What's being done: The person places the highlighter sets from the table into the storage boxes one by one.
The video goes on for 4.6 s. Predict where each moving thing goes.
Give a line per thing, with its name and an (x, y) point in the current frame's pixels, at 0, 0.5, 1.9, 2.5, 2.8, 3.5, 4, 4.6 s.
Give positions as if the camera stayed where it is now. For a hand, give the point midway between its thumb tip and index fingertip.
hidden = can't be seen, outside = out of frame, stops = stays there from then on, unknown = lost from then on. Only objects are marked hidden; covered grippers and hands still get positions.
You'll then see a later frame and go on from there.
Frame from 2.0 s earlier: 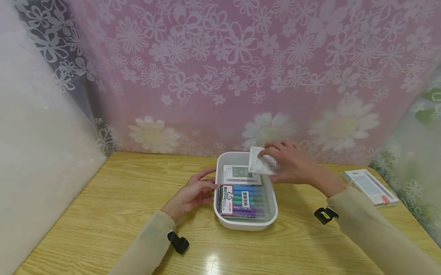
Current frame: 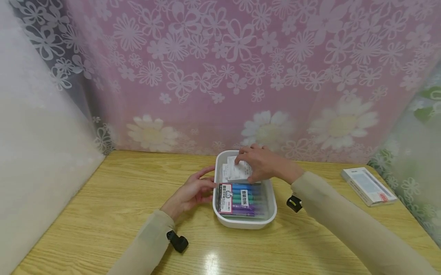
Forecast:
right hand: (245, 172) (241, 173) (251, 170) (262, 169) (270, 171) (289, 170) (301, 172) (317, 175)

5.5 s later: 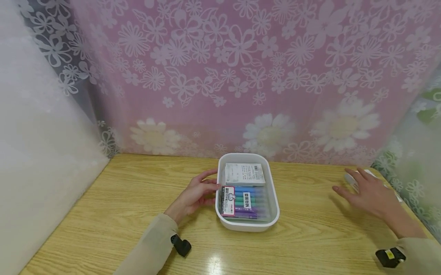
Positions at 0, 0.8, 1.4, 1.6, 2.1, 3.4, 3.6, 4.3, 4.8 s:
white box with pale blue panel and red sticker: (373, 180) (374, 189) (374, 190) (373, 191) (364, 190) (347, 182) (341, 181) (326, 180) (316, 179)
right hand: (342, 178) (361, 189) (367, 187) (364, 188) (360, 188) (347, 187) (343, 186) (328, 186) (318, 185)

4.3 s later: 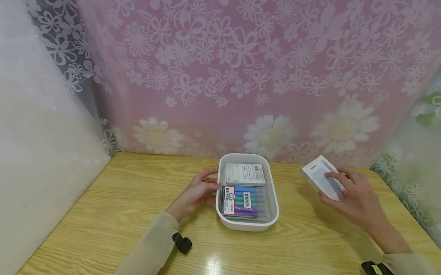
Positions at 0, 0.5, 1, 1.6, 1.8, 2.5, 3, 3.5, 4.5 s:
white box with pale blue panel and red sticker: (326, 179) (315, 178) (298, 186) (281, 189) (277, 191) (262, 193) (253, 195) (250, 198) (249, 196)
right hand: (328, 187) (318, 185) (301, 193) (288, 198) (284, 199) (269, 201) (261, 203) (256, 206) (254, 202)

